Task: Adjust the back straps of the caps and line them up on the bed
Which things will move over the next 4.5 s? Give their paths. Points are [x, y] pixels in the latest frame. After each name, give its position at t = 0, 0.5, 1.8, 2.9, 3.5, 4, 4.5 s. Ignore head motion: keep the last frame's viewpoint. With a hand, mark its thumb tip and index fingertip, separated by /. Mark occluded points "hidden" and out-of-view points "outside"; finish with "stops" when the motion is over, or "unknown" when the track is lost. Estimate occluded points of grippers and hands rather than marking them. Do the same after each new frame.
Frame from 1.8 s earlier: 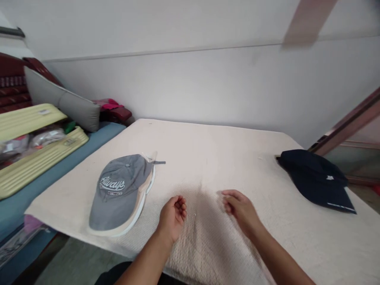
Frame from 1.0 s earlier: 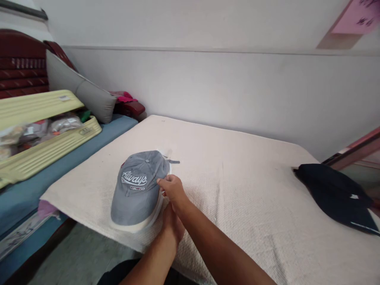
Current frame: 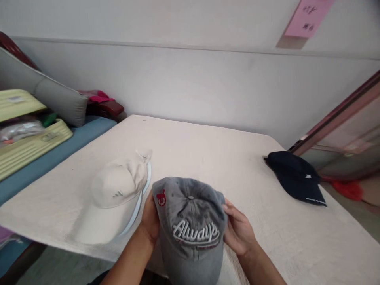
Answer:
grey "Always" baseball cap: [191, 226] [219, 241] [232, 255] [231, 255] [232, 258] [233, 261] [233, 262]
right hand: [219, 206]/[215, 199] [250, 214]/[234, 215] [223, 207]/[223, 209] [229, 201]/[226, 209] [228, 206]/[227, 215] [229, 213]/[229, 221] [229, 214]/[223, 209]

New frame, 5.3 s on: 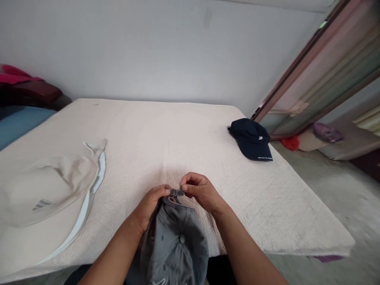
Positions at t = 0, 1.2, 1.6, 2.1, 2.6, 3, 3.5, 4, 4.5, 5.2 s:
left hand: [172, 192]/[171, 195] [179, 196]/[176, 198] [179, 195]/[174, 193] [178, 195]/[175, 194] [175, 194]/[173, 193] [176, 194]/[174, 193] [173, 195]/[171, 195] stops
right hand: [182, 188]/[183, 185] [178, 195]/[179, 192] [179, 192]/[180, 190] [177, 192]/[179, 190] [177, 191]/[179, 188] [176, 191]/[179, 193] [174, 192]/[175, 191] [174, 200]/[174, 191] stops

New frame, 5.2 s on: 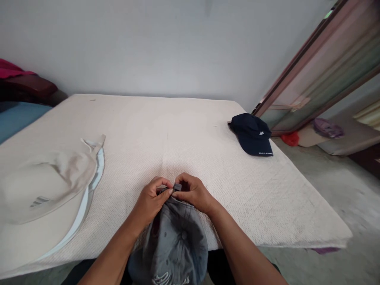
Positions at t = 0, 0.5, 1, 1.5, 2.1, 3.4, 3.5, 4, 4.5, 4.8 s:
left hand: [173, 189]/[172, 188] [172, 190]/[171, 190] [174, 189]/[172, 187] [176, 189]/[173, 187] [176, 190]/[175, 190] [178, 191]/[178, 194] [179, 191]/[178, 194] [179, 193]/[176, 195] [179, 193]/[177, 196] [177, 195]/[172, 199]
right hand: [172, 195]/[177, 188] [171, 192]/[177, 186] [179, 184]/[180, 184] [179, 189]/[183, 190] [182, 183]/[185, 185] [181, 190]/[182, 186] [180, 190]/[182, 186] [181, 192]/[180, 188] [178, 193]/[179, 189] [178, 202]/[176, 193]

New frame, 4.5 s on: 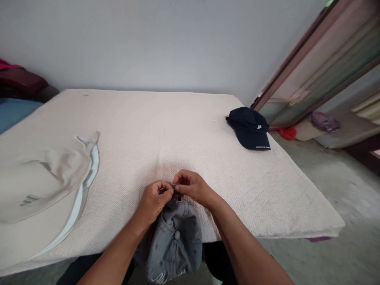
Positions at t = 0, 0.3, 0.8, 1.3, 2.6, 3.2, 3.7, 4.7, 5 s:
grey "Always" baseball cap: [175, 239] [174, 241] [174, 242] [173, 242] [175, 242] [174, 242] [174, 243] [181, 240] [183, 240]
left hand: [175, 189]/[173, 192] [172, 190]/[168, 194] [175, 191]/[170, 194] [173, 195]/[171, 196] [172, 193]/[168, 196] [174, 191]/[170, 195] [173, 198]/[169, 199] [174, 187]/[173, 192] [175, 187]/[175, 193]
right hand: [174, 188]/[175, 185] [174, 197]/[172, 188] [175, 194]/[176, 187] [174, 197]/[173, 188] [174, 198]/[177, 186] [173, 198]/[177, 188] [174, 201]/[174, 192] [176, 197]/[177, 188] [179, 200]/[179, 189]

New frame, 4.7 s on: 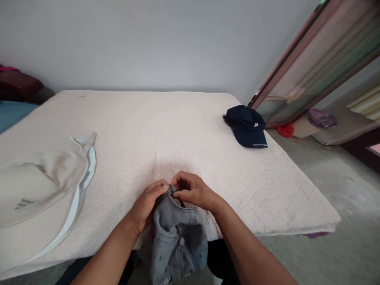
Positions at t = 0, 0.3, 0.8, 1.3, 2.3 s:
grey "Always" baseball cap: [178, 240] [180, 239] [180, 241] [175, 237] [156, 185]
left hand: [171, 186]/[170, 192] [172, 187]/[172, 193] [173, 194]/[173, 193] [159, 177]/[160, 183] [128, 170]/[126, 159]
right hand: [173, 197]/[174, 188] [175, 199]/[176, 189] [180, 187]/[181, 182] [175, 180]/[176, 180] [192, 186]/[184, 182]

